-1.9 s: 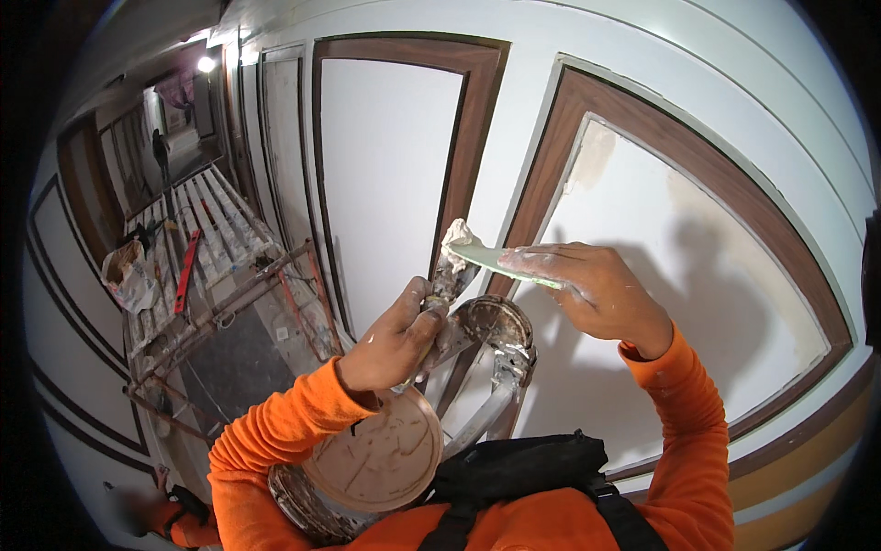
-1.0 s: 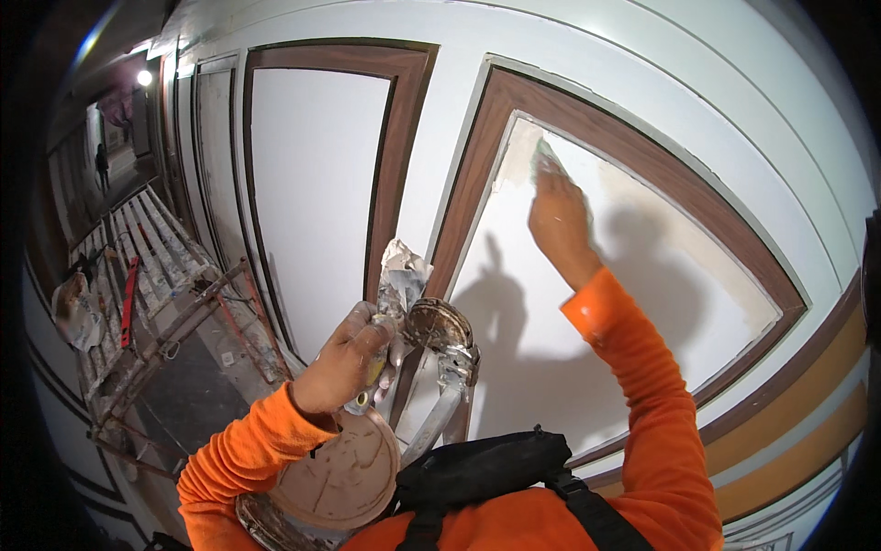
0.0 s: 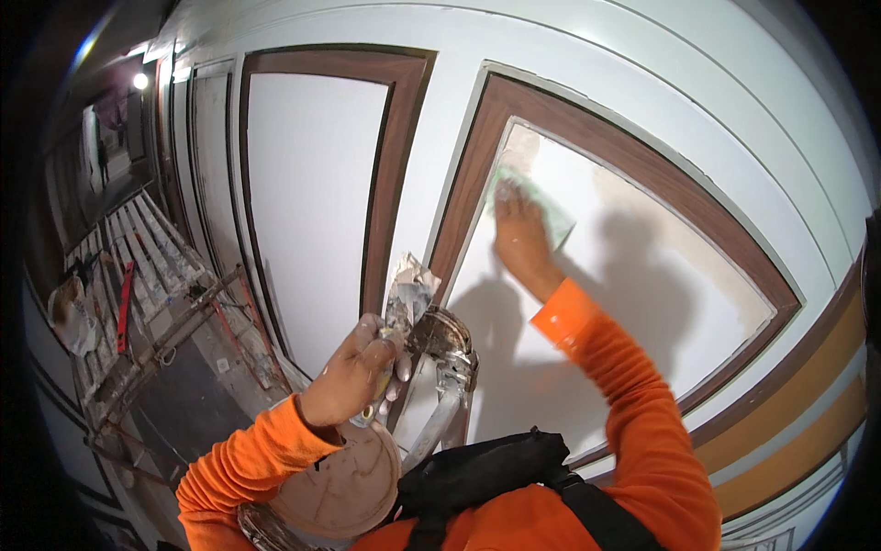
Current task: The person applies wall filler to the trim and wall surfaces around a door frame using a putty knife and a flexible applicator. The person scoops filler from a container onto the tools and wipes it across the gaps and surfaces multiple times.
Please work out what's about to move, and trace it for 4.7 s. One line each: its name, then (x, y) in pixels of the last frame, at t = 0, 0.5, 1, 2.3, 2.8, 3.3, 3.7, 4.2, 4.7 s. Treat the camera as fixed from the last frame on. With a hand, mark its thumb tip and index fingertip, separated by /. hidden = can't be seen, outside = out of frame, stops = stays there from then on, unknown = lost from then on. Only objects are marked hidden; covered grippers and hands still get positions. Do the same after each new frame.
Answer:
green flexible plastic applicator: (534, 209) (552, 183) (545, 207) (523, 241) (552, 176) (554, 199) (495, 263) (519, 247) (486, 218)
metal putty knife with yellow handle: (399, 322) (408, 320) (408, 324) (406, 325) (408, 323) (403, 324) (407, 321) (401, 317) (382, 309)
left hand: (392, 341)/(396, 345) (402, 343)/(405, 346) (401, 350)/(403, 350) (399, 347)/(401, 349) (402, 347)/(402, 351) (398, 348)/(397, 350) (397, 344)/(395, 346) (397, 340)/(397, 343) (380, 337)/(379, 335)
right hand: (502, 220)/(501, 185) (519, 196)/(514, 169) (508, 219)/(504, 193) (492, 248)/(489, 226) (515, 187)/(513, 164) (520, 211)/(517, 189) (496, 273)/(490, 253) (528, 243)/(531, 223) (451, 216)/(486, 189)

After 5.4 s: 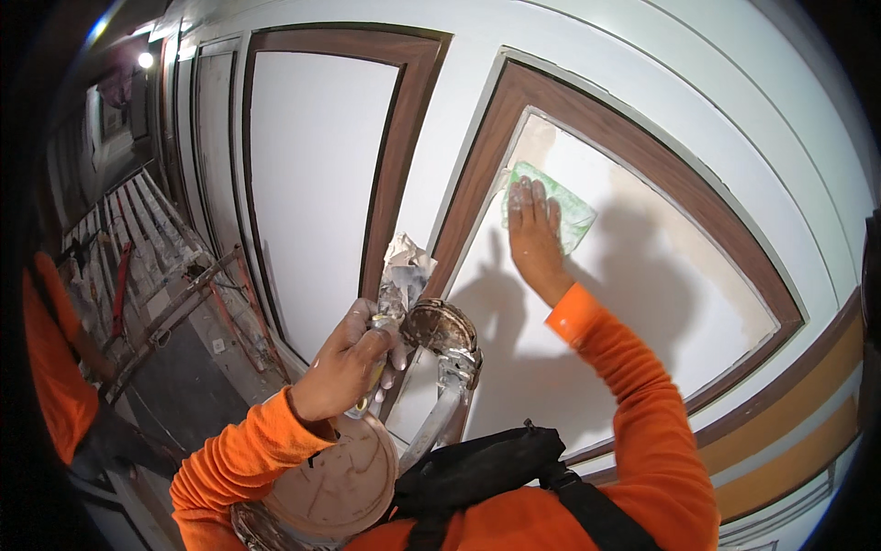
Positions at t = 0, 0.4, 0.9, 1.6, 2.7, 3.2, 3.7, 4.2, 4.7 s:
green flexible plastic applicator: (552, 208) (539, 207) (547, 207) (567, 174) (540, 225) (559, 192) (513, 277) (515, 280) (553, 289)
metal putty knife with yellow handle: (394, 302) (400, 309) (405, 313) (410, 316) (413, 319) (407, 320) (406, 322) (396, 312) (424, 293)
left hand: (390, 332)/(392, 330) (395, 338)/(393, 341) (399, 342)/(397, 344) (401, 343)/(397, 347) (405, 347)/(406, 345) (401, 348)/(398, 348) (401, 347)/(400, 345) (394, 336)/(398, 334) (416, 325)/(420, 323)
right hand: (519, 227)/(517, 190) (508, 225)/(505, 193) (508, 224)/(505, 192) (527, 190)/(523, 156) (502, 235)/(501, 210) (516, 205)/(515, 174) (480, 290)/(480, 262) (493, 289)/(486, 266) (582, 279)/(565, 263)

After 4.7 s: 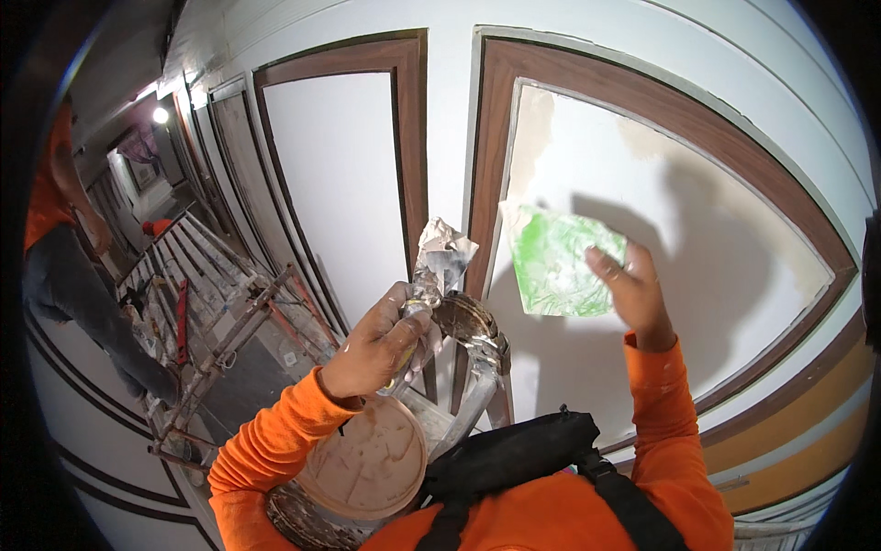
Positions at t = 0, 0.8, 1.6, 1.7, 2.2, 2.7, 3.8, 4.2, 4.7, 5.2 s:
green flexible plastic applicator: (564, 262) (514, 263) (670, 412) (683, 410) (691, 384) (647, 410) (693, 403) (698, 379) (669, 397) (729, 395)
metal putty knife with yellow handle: (429, 285) (451, 283) (348, 278) (357, 293) (357, 291) (326, 274) (320, 283) (316, 284) (306, 280) (314, 277)
left hand: (424, 317)/(431, 314) (446, 317)/(448, 301) (352, 303)/(351, 309) (360, 312)/(360, 317) (361, 308)/(353, 335) (325, 287)/(327, 318) (321, 292)/(325, 316) (319, 298)/(319, 314) (312, 301)/(316, 306) (321, 298)/(321, 315)
right hand: (592, 247)/(576, 232) (553, 294)/(524, 260) (679, 417)/(682, 414) (682, 414)/(692, 413) (673, 383)/(700, 383) (653, 414)/(654, 410) (679, 404)/(697, 403) (679, 377)/(705, 378) (680, 399)/(678, 396) (729, 403)/(734, 397)

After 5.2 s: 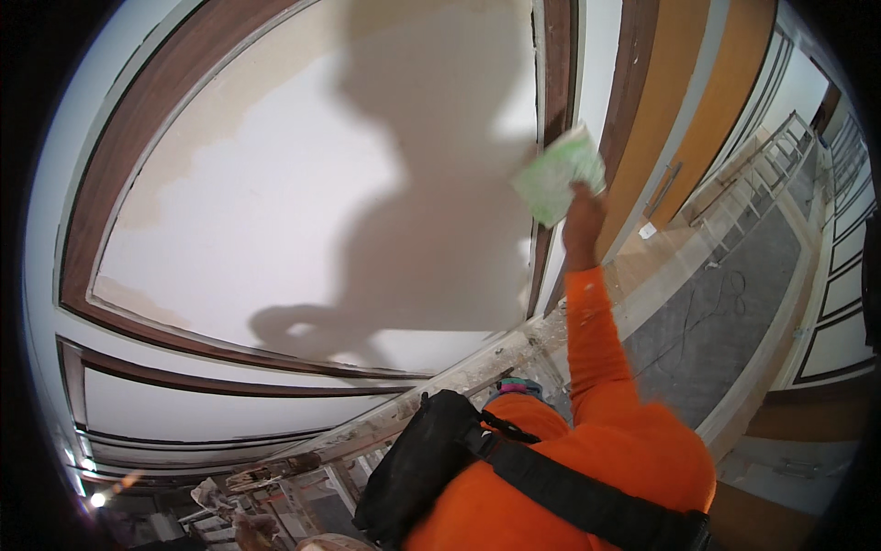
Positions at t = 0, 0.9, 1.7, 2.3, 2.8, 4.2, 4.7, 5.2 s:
green flexible plastic applicator: (559, 175) (513, 218) (576, 91) (534, 199) (526, 234) (517, 226) (249, 310) (171, 424)
metal putty knife with yellow handle: (224, 508) (226, 503) (231, 507) (217, 506) (223, 509) (213, 514) (196, 503) (204, 521)
left hand: (240, 514)/(257, 512) (242, 514)/(262, 513) (239, 513)/(261, 507) (231, 514)/(252, 508) (233, 517)/(255, 511) (225, 518)/(238, 518) (202, 522)/(218, 509) (214, 540)/(235, 530)
right hand: (567, 184)/(569, 169) (501, 231)/(521, 208) (609, 100)/(600, 86) (550, 195)/(545, 187) (543, 227)/(539, 221) (539, 225)/(533, 219) (278, 294)/(267, 277) (193, 429)/(171, 408)

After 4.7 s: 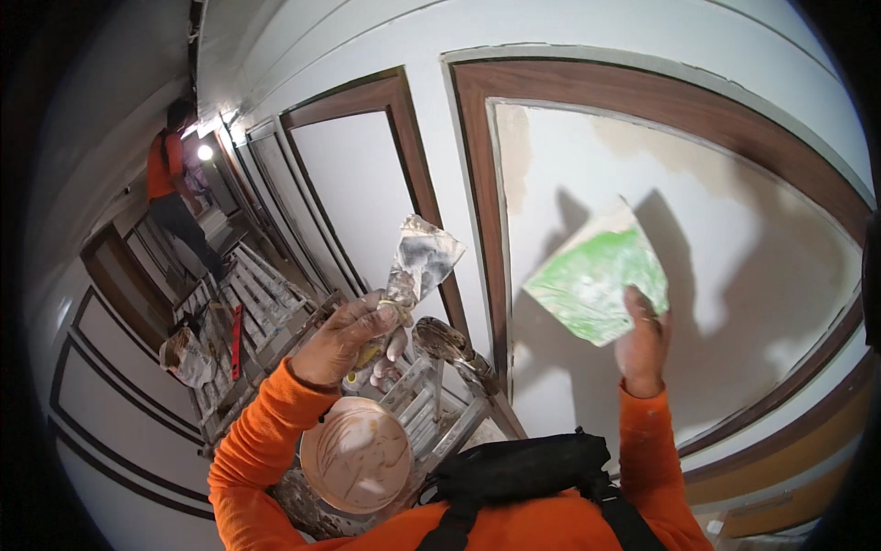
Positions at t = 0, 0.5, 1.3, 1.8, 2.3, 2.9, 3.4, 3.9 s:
green flexible plastic applicator: (600, 275) (506, 252) (516, 297) (472, 299) (485, 295) (488, 301) (552, 295) (644, 332)
metal putty knife with yellow handle: (402, 295) (398, 312) (382, 286) (392, 280) (409, 290) (411, 306) (408, 285) (352, 297)
left hand: (387, 308)/(403, 319) (384, 330)/(401, 347) (384, 322)/(385, 308) (395, 327)/(396, 295) (397, 335)/(405, 317) (398, 361)/(390, 306) (401, 333)/(393, 291) (352, 333)/(361, 312)
right hand: (635, 296)/(630, 276) (530, 281)/(520, 248) (553, 286)/(537, 256) (513, 288)/(496, 262) (519, 281)/(506, 261) (517, 279)/(504, 267) (575, 277)/(562, 246) (672, 355)/(672, 337)

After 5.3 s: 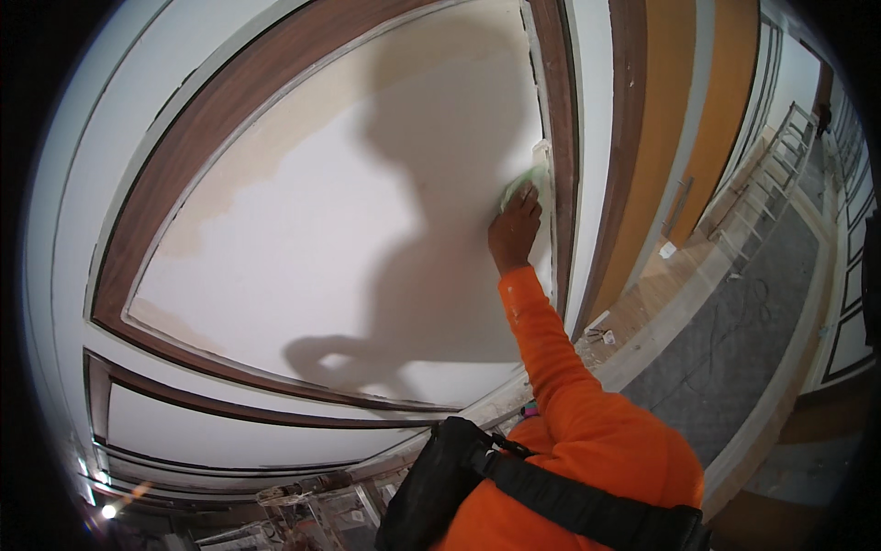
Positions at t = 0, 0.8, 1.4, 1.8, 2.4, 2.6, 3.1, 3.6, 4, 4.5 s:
green flexible plastic applicator: (523, 189) (534, 171) (538, 176) (529, 201) (526, 175) (548, 115) (530, 166) (530, 222) (533, 222) (574, 117)
left hand: (292, 525)/(310, 535) (296, 522)/(313, 532) (297, 523)/(312, 532) (298, 527)/(312, 536) (301, 538)/(309, 538) (306, 538)/(307, 531) (293, 531)/(300, 528) (296, 530)/(304, 528) stops
right hand: (509, 215)/(528, 189) (521, 197)/(538, 169) (531, 205)/(547, 177) (520, 222)/(536, 193) (546, 156)/(539, 151) (574, 112)/(565, 105) (522, 197)/(539, 164) (523, 233)/(539, 212) (551, 204)/(544, 196) (598, 118)/(588, 106)

